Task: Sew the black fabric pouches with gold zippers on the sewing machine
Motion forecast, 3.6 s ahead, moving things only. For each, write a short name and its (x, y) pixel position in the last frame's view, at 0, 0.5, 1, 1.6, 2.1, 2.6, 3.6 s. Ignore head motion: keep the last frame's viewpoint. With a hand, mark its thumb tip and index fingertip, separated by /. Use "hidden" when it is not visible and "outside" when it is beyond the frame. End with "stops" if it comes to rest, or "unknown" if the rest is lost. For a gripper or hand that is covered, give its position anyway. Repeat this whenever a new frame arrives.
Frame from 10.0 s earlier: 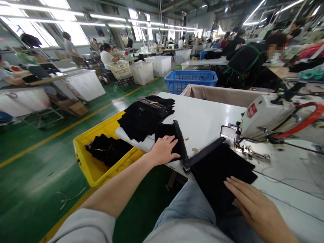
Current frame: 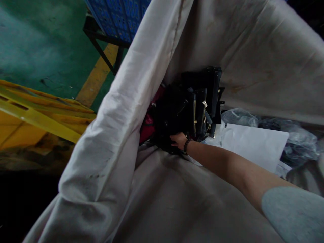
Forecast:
black zippered pouch piece with label: (170, 143) (171, 143) (232, 158) hidden hidden hidden hidden
right hand: (169, 132)/(169, 132) (174, 130)/(173, 132) (267, 136)/(265, 121) unknown

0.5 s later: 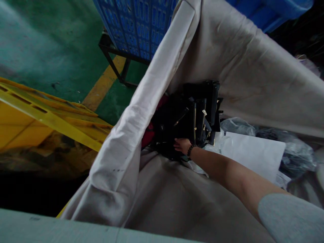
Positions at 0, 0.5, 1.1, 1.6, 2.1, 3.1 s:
black zippered pouch piece with label: (171, 148) (225, 159) hidden hidden hidden hidden
right hand: (174, 137)/(174, 138) (250, 142)/(249, 130) unknown

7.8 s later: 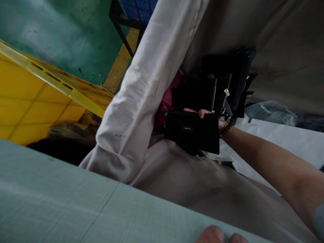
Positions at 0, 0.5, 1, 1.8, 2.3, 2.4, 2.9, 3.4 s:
black zippered pouch piece with label: (192, 132) (264, 139) hidden hidden hidden hidden hidden hidden
right hand: (202, 120)/(201, 119) outside/(312, 121) unknown

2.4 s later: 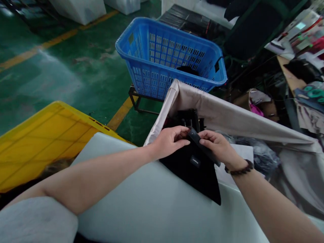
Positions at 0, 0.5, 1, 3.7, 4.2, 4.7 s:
black zippered pouch piece with label: (194, 165) (188, 160) (188, 161) (186, 127) (185, 130) (195, 168)
left hand: (190, 142)/(191, 136) (191, 150)/(194, 145) (184, 145)/(191, 151) (177, 124)/(176, 123) (178, 127)/(180, 129) (181, 170)/(190, 170)
right hand: (198, 142)/(196, 140) (201, 144)/(201, 141) (199, 154)/(192, 141) (212, 139)/(220, 136) (208, 141)/(209, 140) (194, 157)/(191, 157)

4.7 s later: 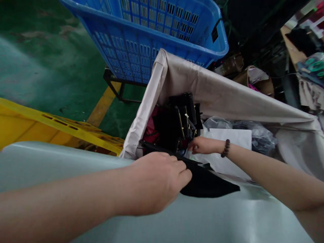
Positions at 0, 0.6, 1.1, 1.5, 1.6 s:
black zippered pouch piece with label: (198, 178) (179, 161) stops
left hand: (178, 186)/(190, 181) (186, 183)/(191, 183) stops
right hand: (192, 152)/(189, 152) (180, 118)/(178, 109) (179, 116)/(182, 116) (180, 115)/(179, 111) (182, 113)/(181, 105)

